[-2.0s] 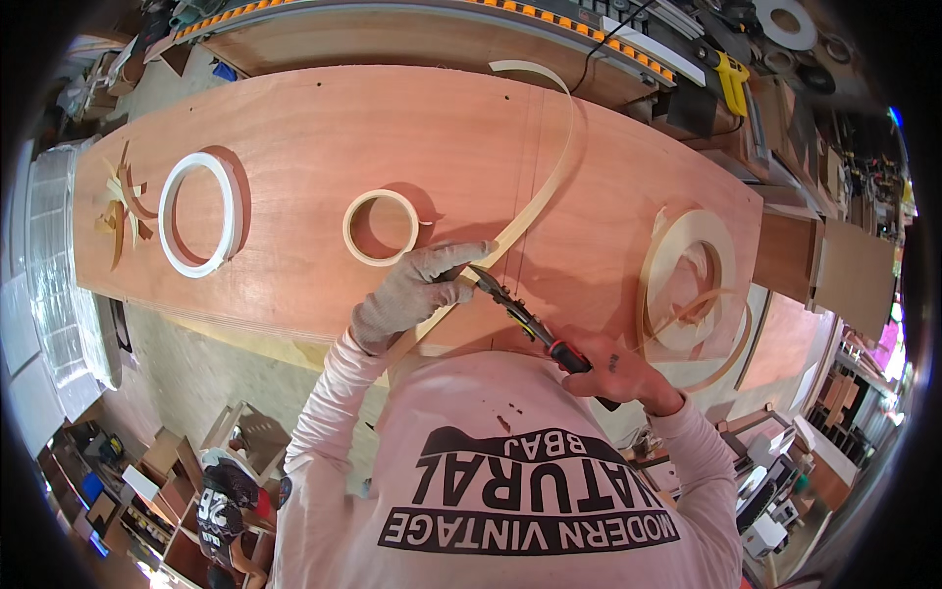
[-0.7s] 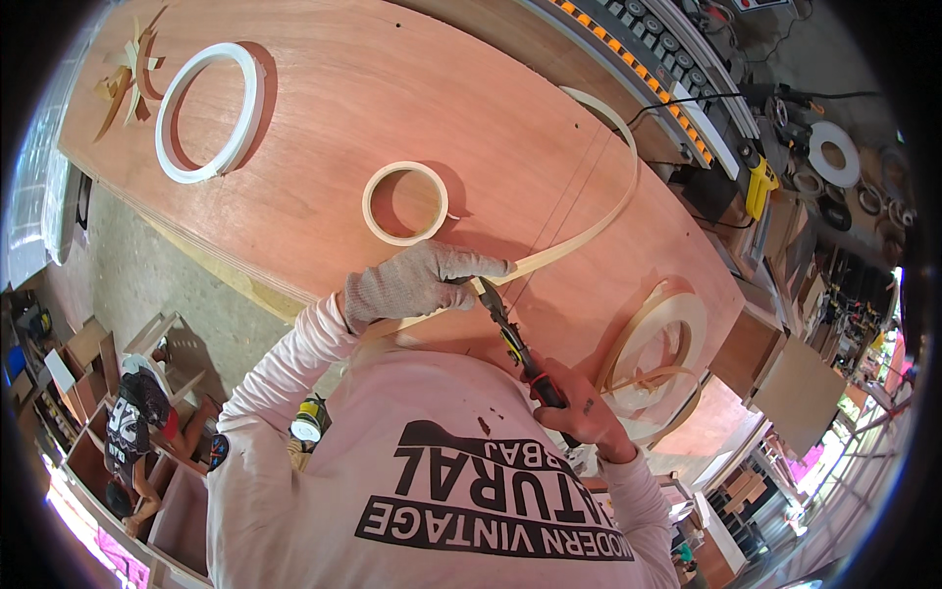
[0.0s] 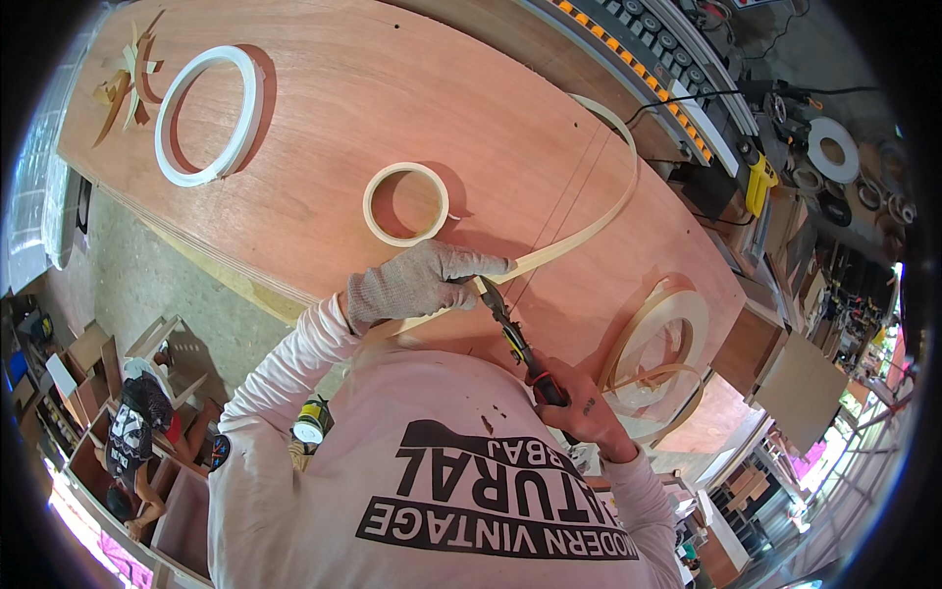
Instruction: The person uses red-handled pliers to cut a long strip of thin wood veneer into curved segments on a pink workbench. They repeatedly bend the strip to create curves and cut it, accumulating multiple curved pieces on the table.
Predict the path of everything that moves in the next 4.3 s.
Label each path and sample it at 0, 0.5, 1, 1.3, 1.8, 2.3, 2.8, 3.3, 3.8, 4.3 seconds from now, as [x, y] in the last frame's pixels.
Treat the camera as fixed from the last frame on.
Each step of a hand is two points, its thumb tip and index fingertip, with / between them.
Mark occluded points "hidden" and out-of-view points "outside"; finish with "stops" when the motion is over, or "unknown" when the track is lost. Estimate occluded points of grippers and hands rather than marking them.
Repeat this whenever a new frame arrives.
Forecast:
red-handled pliers: [521, 349] [520, 348] [523, 349] [529, 348] [602, 275] [645, 370] stops
short veneer strip: [626, 199] [626, 197] [625, 196] [598, 201] [591, 208] [617, 242] [572, 187] [744, 337] [528, 253] [653, 362]
long veneer strip: [405, 325] [405, 326] [408, 325] [412, 324] [424, 328] [405, 348] [525, 159] [649, 365] [547, 408] [584, 486]
left hand: [470, 307]/[503, 266] [472, 303]/[504, 267] [470, 307]/[504, 268] [471, 305]/[506, 265] [463, 308]/[506, 272] [469, 293]/[484, 239] outside [737, 256]/[762, 279] [545, 214]/[605, 217] [648, 409]/[646, 403]
right hand: [543, 413]/[531, 353] [540, 411]/[528, 358] [544, 407]/[533, 352] [550, 416]/[540, 356] [572, 315]/[627, 281] [602, 247]/[578, 237] [499, 349]/[491, 291] [734, 419]/[750, 375] [573, 359]/[574, 337] [733, 333]/[698, 188]

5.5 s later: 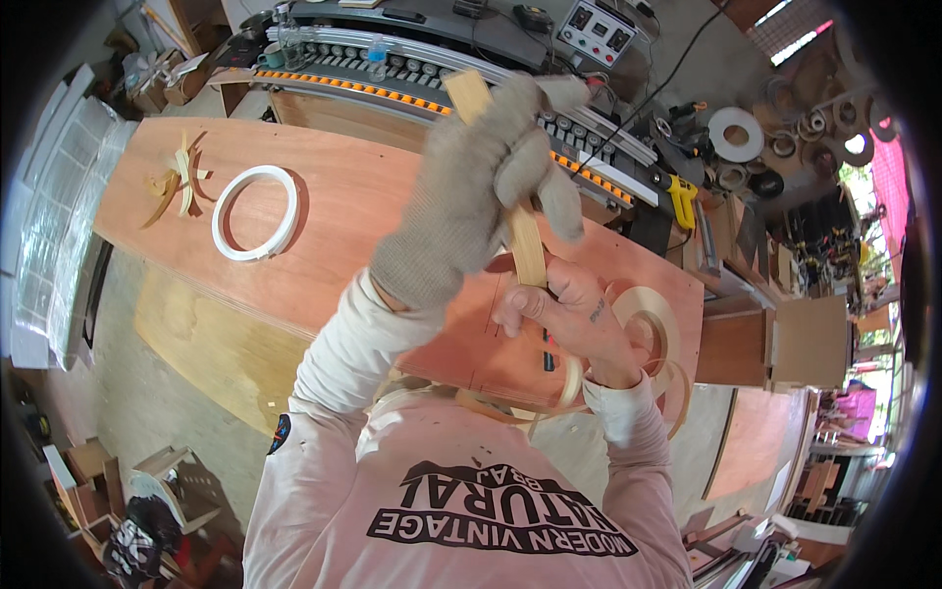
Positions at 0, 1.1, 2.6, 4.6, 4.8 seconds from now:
masking tape roll: [407, 260] [407, 260] hidden [367, 214] [332, 180]
short veneer strip: [523, 236] [455, 320] [446, 274] [392, 327] [391, 313]
long veneer strip: [568, 386] [592, 421] [536, 360] [598, 365] [598, 359]
left hand: [511, 96]/[574, 111] [356, 173]/[390, 162] [347, 174]/[392, 157] [376, 245]/[368, 237] [436, 270]/[436, 250]
right hand: [512, 296]/[487, 273] [572, 400]/[561, 356] [459, 297]/[458, 320] [503, 361]/[506, 375] [498, 350]/[502, 364]

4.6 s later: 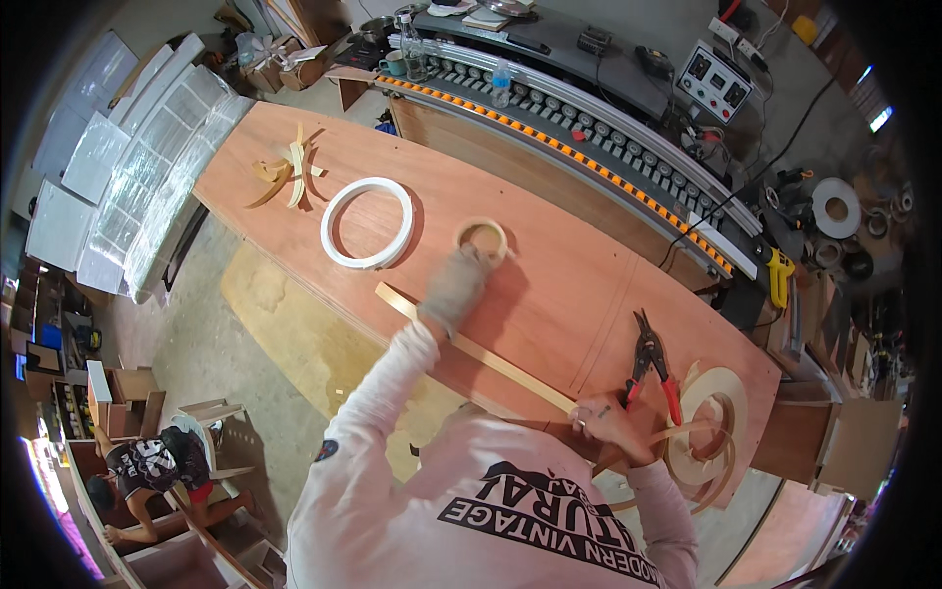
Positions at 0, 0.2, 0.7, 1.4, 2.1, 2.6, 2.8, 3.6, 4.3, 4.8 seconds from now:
masking tape roll: [481, 243] [452, 203] stops
short veneer strip: [483, 355] [485, 342] [491, 335] [516, 351] [517, 350] [527, 353] stops
long veneer strip: [662, 436] [664, 431] [619, 479] [641, 465] [622, 446] [617, 447] [614, 449] [611, 443] stops
left hand: [485, 275]/[478, 265] [538, 314]/[542, 295] [556, 389]/[567, 370] [522, 330]/[525, 301] [497, 313]/[480, 282] [503, 330]/[500, 299] [496, 339]/[501, 313] [480, 329]/[491, 314] stops
right hand: [577, 412]/[576, 425] [576, 401]/[576, 415] [579, 387]/[575, 403] [621, 421]/[618, 433] [628, 425]/[628, 438] [635, 429]/[631, 439] stops

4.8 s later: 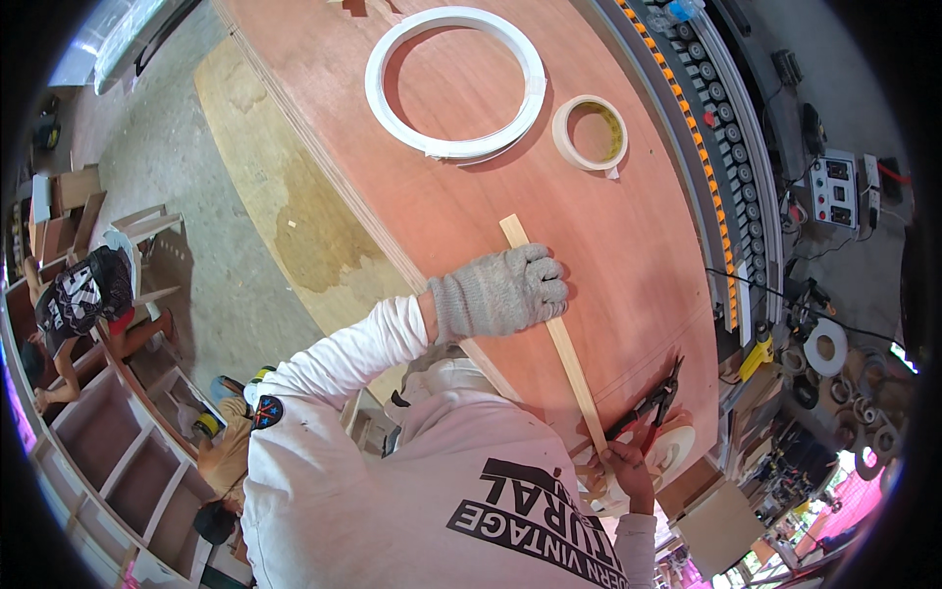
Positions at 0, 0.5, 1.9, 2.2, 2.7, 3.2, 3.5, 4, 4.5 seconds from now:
red-handled pliers: [661, 398] [661, 398] [661, 398] [661, 398] [661, 398] [655, 389] [652, 381] [691, 482] [536, 487]
short veneer strip: [558, 330] [554, 331] [540, 311] [558, 320] [554, 334] [543, 335] [542, 326] [568, 336] [559, 321]
long veneer strip: [596, 480] [591, 481] [567, 471] [570, 473] [588, 468] [593, 435] [586, 435] [585, 457] [629, 454]
left hand: [536, 311]/[560, 301] [534, 318]/[559, 301] [580, 413]/[595, 399] [578, 401]/[585, 387] [574, 405]/[570, 395] [581, 402]/[557, 395] [571, 398]/[552, 390] [594, 380]/[572, 384] [599, 398]/[581, 399]
right hand: [604, 452]/[594, 456] [602, 451]/[593, 457] [592, 422]/[585, 427] [590, 423]/[581, 428] [586, 431]/[578, 434] [619, 399]/[664, 397] [617, 398]/[663, 385] [674, 500]/[675, 468] [503, 518]/[520, 464]

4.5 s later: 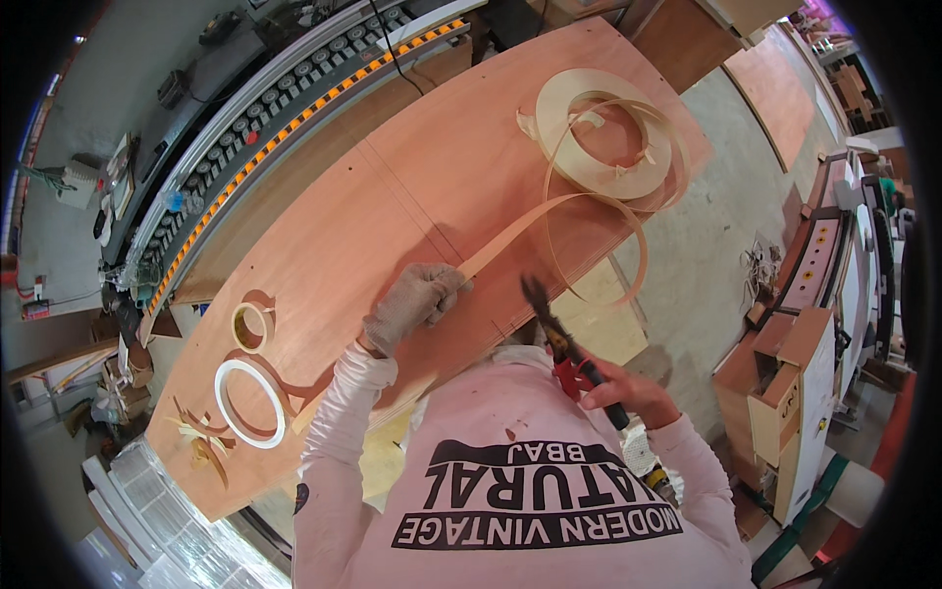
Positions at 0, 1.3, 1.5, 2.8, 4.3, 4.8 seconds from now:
red-handled pliers: [564, 349] [528, 354] [528, 356] [473, 336] [437, 267] [437, 267]
short veneer strip: [346, 368] [357, 374] [357, 374] [312, 406] [340, 370] [384, 334]
long veneer strip: [552, 206] [560, 239] [562, 242] [523, 210] [531, 174] [638, 281]
left hand: [457, 278]/[464, 294] [468, 299]/[475, 312] [468, 302]/[473, 318] [408, 297]/[419, 312] [319, 279]/[314, 288] [344, 300]/[336, 302]
right hand: [586, 399]/[557, 345] [546, 393]/[528, 379] [545, 397]/[528, 381] [496, 371]/[490, 362] [512, 219]/[489, 222] [675, 213]/[658, 193]

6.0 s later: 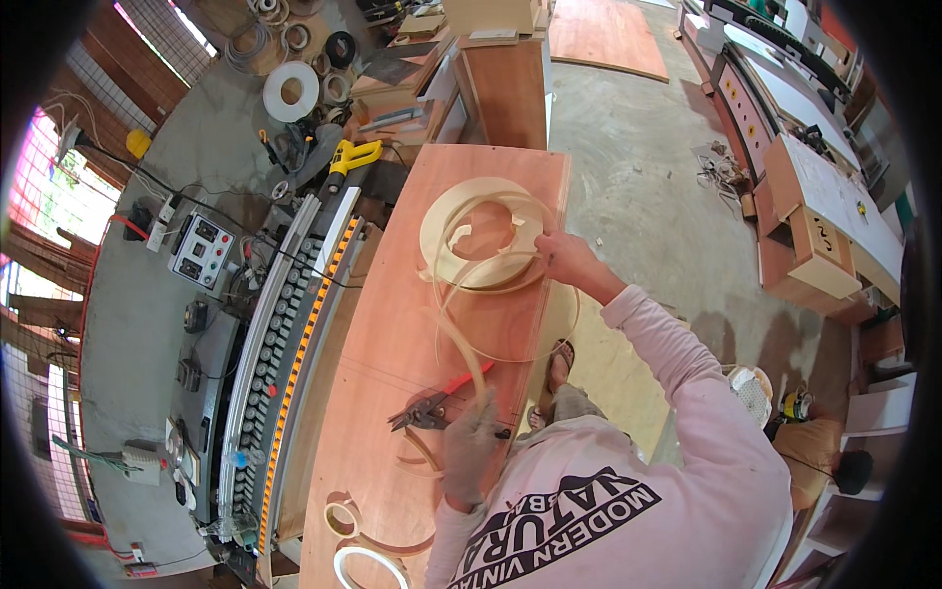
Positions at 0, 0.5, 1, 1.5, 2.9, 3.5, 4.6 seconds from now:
coil of wood veneer: [481, 233] [481, 233] [481, 233] [481, 233] [479, 234] [478, 215] [474, 187]
long veneer strip: [459, 339] [467, 340] [440, 348] [453, 336] [377, 369] [384, 406] [370, 435]
left hand: [493, 409]/[489, 392] [504, 394]/[512, 382] [470, 371]/[477, 361] [436, 309]/[446, 313] [370, 425]/[372, 414] [379, 481]/[382, 470] [382, 535]/[382, 528]
right hand: [544, 255]/[541, 245] [590, 327]/[585, 323] [551, 376]/[552, 373] [525, 354]/[525, 355] [491, 301]/[485, 276] [518, 240]/[492, 227] [513, 215]/[480, 198]

